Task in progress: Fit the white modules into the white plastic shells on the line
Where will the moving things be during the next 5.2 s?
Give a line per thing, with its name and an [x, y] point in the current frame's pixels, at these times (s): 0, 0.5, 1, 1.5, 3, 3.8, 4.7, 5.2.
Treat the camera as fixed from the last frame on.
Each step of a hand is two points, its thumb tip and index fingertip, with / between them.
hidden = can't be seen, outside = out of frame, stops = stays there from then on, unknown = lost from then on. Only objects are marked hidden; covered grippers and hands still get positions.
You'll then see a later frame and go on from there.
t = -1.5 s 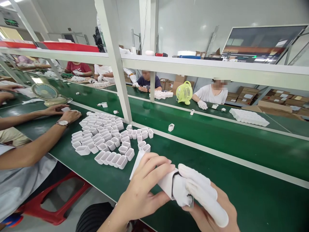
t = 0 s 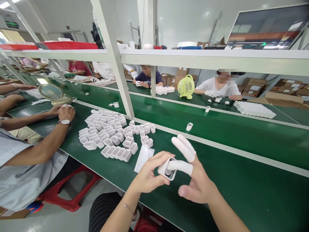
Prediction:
white plastic shell: [168, 168] [163, 185] [188, 211] [186, 135] [212, 131] stops
white module with circuit board: [169, 169] [164, 187] [187, 212] [185, 134] hidden hidden hidden hidden
white cloth wipe: [143, 158] [143, 158] [143, 158] [143, 158] [144, 159] [153, 184] [174, 152] [173, 156]
left hand: [171, 189]/[176, 158] [168, 212]/[173, 169] outside/[187, 181] [188, 140]/[186, 131] [140, 173]/[142, 171] [142, 179]/[143, 181] [180, 144]/[179, 145] [176, 149]/[180, 148]
right hand: [176, 194]/[167, 166] [168, 230]/[161, 180] outside/[179, 214] [214, 151]/[210, 151] [172, 186]/[172, 178] [154, 184]/[153, 181] [176, 145]/[177, 150] [177, 148]/[180, 156]

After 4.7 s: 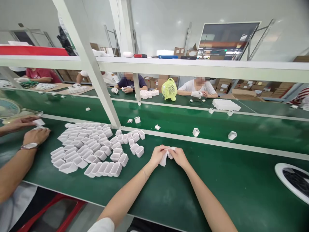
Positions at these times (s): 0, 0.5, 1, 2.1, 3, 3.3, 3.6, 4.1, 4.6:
white module with circuit board: [157, 127] [157, 127] [157, 127] [157, 127] [157, 127] [178, 123] [173, 124] [185, 139] [183, 144]
white module with circuit board: [130, 121] [130, 121] [130, 121] [130, 121] [130, 121] [130, 121] [130, 121] [168, 125] [164, 147]
left hand: [170, 147]/[169, 148] [167, 153]/[171, 151] [166, 151]/[170, 149] [165, 147]/[166, 146] [169, 155]/[170, 149] [168, 154]/[170, 148] [164, 133]/[165, 130] [168, 129]/[167, 127] [162, 153]/[162, 147]
right hand: [167, 148]/[168, 153] [168, 151]/[172, 158] [169, 154]/[170, 158] [189, 154]/[175, 166] [185, 133]/[194, 133] [190, 132]/[196, 135] [190, 138]/[192, 139] [199, 159]/[201, 157] [194, 160]/[195, 159]

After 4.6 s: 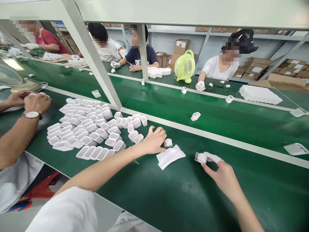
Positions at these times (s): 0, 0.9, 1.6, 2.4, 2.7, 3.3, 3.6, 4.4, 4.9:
white module with circuit board: [201, 158] [184, 171] [172, 187] [177, 195] [174, 190] [170, 189] [169, 185] hidden hidden
white plastic shell: [139, 139] [156, 159] [163, 178] [171, 189] [172, 187] [167, 188] [167, 185] [178, 135] [179, 116]
left hand: [165, 147]/[166, 139] [154, 164]/[159, 154] [160, 180]/[171, 171] [170, 192]/[179, 177] [174, 198]/[180, 176] [168, 200]/[180, 176] [167, 197]/[179, 174] [179, 131]/[180, 130] [177, 117]/[175, 111]
right hand: [205, 163]/[205, 160] [194, 174]/[194, 161] [179, 196]/[186, 181] [189, 207]/[187, 160] [183, 191]/[185, 154] [169, 203]/[164, 189] [185, 217]/[174, 185] [237, 149]/[213, 142] [213, 150]/[203, 145]

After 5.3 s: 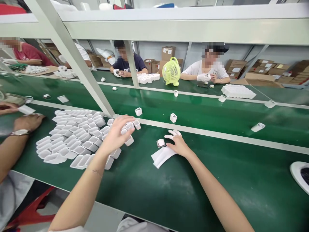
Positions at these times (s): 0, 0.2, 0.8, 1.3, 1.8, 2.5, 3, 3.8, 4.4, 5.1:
white module with circuit board: [161, 142] [161, 142] [160, 143] [167, 138] [162, 164] [161, 170] [166, 175] [164, 167] [162, 181] [166, 180]
white plastic shell: [129, 140] [129, 140] [133, 140] [147, 149] [156, 161] [159, 165] [165, 173] [165, 167] [164, 180] [166, 179]
left hand: [134, 129]/[137, 122] [122, 142]/[128, 135] [132, 146]/[134, 138] [148, 157]/[150, 146] [155, 165]/[164, 155] [158, 170]/[167, 155] [165, 173]/[171, 163] [169, 180]/[172, 159] [169, 197]/[176, 174] [171, 195]/[177, 172]
right hand: [168, 145]/[164, 138] [165, 147]/[161, 139] [165, 147]/[162, 140] [170, 140]/[170, 135] [170, 174]/[172, 157] [170, 179]/[173, 165] [172, 186]/[172, 147] [171, 175]/[174, 146] [167, 186]/[163, 177] [172, 193]/[167, 180]

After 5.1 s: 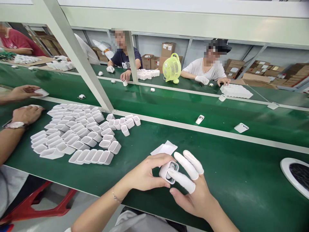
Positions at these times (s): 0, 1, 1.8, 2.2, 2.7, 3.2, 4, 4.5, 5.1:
white module with circuit board: [170, 173] [159, 153] [163, 150] [159, 148] [163, 152] [162, 162] hidden hidden hidden
white plastic shell: [169, 172] [159, 152] [161, 149] [157, 148] [159, 151] [160, 160] [156, 139] [170, 114] [183, 116]
left hand: [175, 188]/[179, 166] [162, 163]/[164, 149] [163, 158]/[172, 142] [157, 157]/[165, 141] [160, 161]/[168, 143] [163, 170]/[168, 149] [150, 133]/[161, 137] [175, 116]/[172, 112] [164, 123]/[167, 117]
right hand: [174, 186]/[170, 173] [204, 121]/[208, 113] [169, 154]/[163, 146] [172, 163]/[165, 149] [169, 161]/[164, 152] [167, 166]/[162, 159] [177, 138]/[177, 128] [186, 134]/[186, 126] [180, 136]/[180, 128]

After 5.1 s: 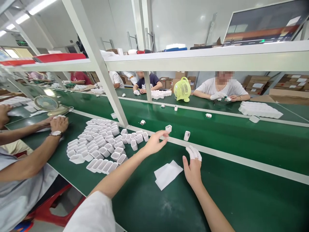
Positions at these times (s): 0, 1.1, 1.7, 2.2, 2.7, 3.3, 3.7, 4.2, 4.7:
white module with circuit board: [142, 122] [148, 122] [159, 143] [170, 152] [147, 142] [145, 125] [147, 131] [158, 139] [159, 140]
white plastic shell: [145, 136] [145, 136] [145, 136] [146, 136] [168, 158] [172, 162] [175, 164] [178, 163] [176, 166]
right hand: [185, 157]/[186, 148] [153, 127]/[155, 125] [174, 148]/[177, 146] [179, 160]/[181, 158] [180, 173]/[186, 151] [177, 176]/[186, 154] [173, 183]/[185, 149] [182, 162]/[182, 142] [176, 172]/[174, 160]

